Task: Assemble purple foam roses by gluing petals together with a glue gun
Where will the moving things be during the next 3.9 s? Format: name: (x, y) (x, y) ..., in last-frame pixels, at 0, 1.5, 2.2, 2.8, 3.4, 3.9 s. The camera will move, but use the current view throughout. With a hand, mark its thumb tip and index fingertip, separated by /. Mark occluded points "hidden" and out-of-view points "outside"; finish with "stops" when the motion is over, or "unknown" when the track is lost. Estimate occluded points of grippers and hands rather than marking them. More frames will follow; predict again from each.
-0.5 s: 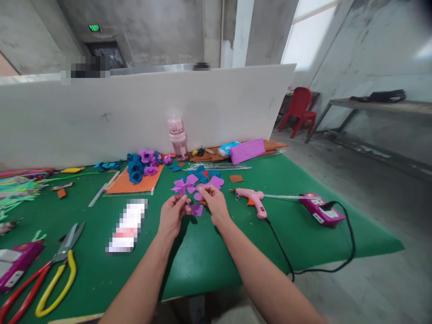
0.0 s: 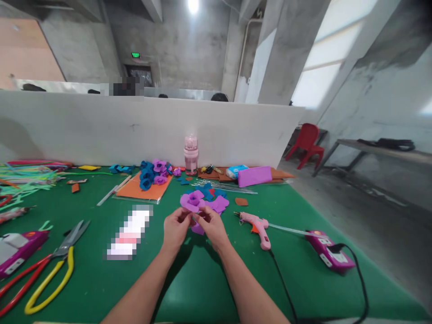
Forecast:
purple foam rose: (192, 202) (196, 219) (196, 220) (199, 206) (191, 207) (184, 200)
left hand: (194, 213)/(195, 213) (187, 209)/(188, 213) (181, 205)/(185, 212) (190, 210)/(191, 211) (198, 215)/(195, 214) (194, 209)/(192, 207)
right hand: (194, 215)/(193, 209) (198, 219)/(193, 219) (199, 220)/(192, 218) (202, 213)/(199, 218) (198, 214)/(195, 221) (198, 213)/(195, 212)

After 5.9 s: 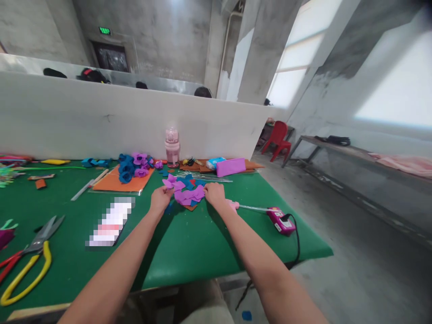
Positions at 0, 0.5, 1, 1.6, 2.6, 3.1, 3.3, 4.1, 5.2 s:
purple foam rose: (172, 184) (164, 202) (155, 225) (154, 229) (155, 218) (155, 218) (137, 217) (151, 209) (154, 193)
purple foam petal: hidden hidden hidden hidden (175, 223) (168, 229) (166, 231) (170, 232) (180, 217)
right hand: (206, 189)/(206, 191) (205, 190)/(204, 190) (205, 190)/(205, 191) (205, 187)/(203, 188) (180, 221)/(178, 221) (185, 227)/(185, 230) (190, 222)/(188, 228) (175, 230)/(174, 232) (248, 291)/(242, 303)

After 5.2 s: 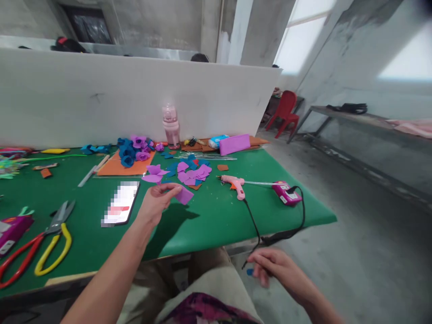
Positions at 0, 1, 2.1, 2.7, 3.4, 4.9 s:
purple foam rose: (155, 174) (178, 183) stops
purple foam petal: (184, 195) (184, 206) (183, 209) stops
pink hot glue gun: (236, 184) (234, 183) (214, 200) (198, 204) stops
left hand: (182, 189)/(180, 188) (181, 200)/(183, 196) stops
right hand: (253, 256)/(247, 265) (239, 185)/(242, 182) (216, 204)/(213, 209) (201, 211)/(198, 213) (200, 212)/(198, 216) (202, 210)/(201, 211)

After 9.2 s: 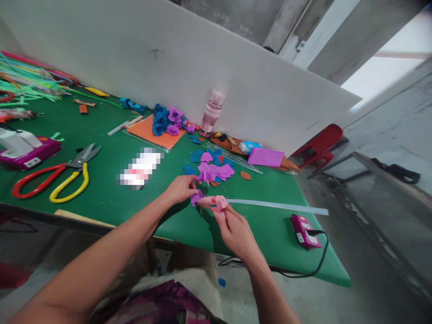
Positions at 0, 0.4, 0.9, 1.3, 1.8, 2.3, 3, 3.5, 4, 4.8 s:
purple foam rose: (205, 171) (205, 171) (204, 171) (204, 171) (199, 168) (195, 163) (206, 147) (203, 137) (200, 143) (207, 145)
purple foam petal: (196, 198) (196, 198) (196, 198) (197, 198) (199, 195) (201, 192) (204, 171) (214, 159) (206, 163) (217, 162)
pink hot glue gun: (215, 202) (221, 202) (215, 203) (226, 202) (237, 199) (256, 194) stops
left hand: (198, 191)/(199, 187) (198, 191)/(199, 186) (198, 191)/(199, 186) (198, 191)/(199, 187) (201, 188)/(200, 182) (201, 184)/(201, 177) (208, 165)/(206, 156) (204, 151)/(200, 152) (207, 159)/(200, 160) (204, 154)/(202, 156)
right hand: (218, 213)/(212, 209) (223, 212)/(218, 206) (219, 212)/(213, 209) (227, 209)/(222, 216) (237, 211)/(236, 209) (257, 198)/(256, 204) (209, 171)/(209, 173) (220, 162)/(220, 164) (211, 164)/(209, 165) (226, 160)/(225, 165)

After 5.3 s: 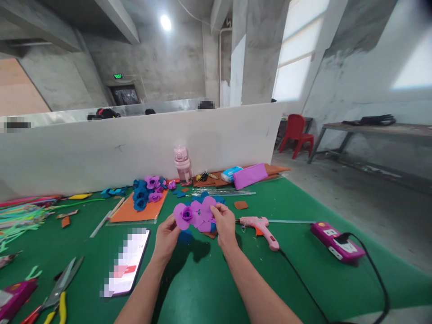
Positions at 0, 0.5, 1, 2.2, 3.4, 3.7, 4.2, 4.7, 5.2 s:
purple foam petal: (207, 210) (202, 214) (203, 217) (202, 224) (200, 227) (200, 226) hidden hidden hidden
left hand: (187, 222)/(187, 215) (192, 224)/(190, 223) (196, 226)/(194, 224) (196, 225)/(195, 226) (195, 225)/(195, 228) (196, 227)/(195, 228) (198, 228)/(196, 229) (198, 229)/(195, 229) (190, 222)/(191, 222)
right hand: (211, 207)/(212, 210) (207, 209)/(205, 213) (203, 211)/(203, 215) (199, 214)/(201, 217) (200, 220)/(195, 215) (199, 224)/(196, 215) (195, 224)/(195, 215) (192, 224)/(195, 216) (191, 225)/(194, 218)

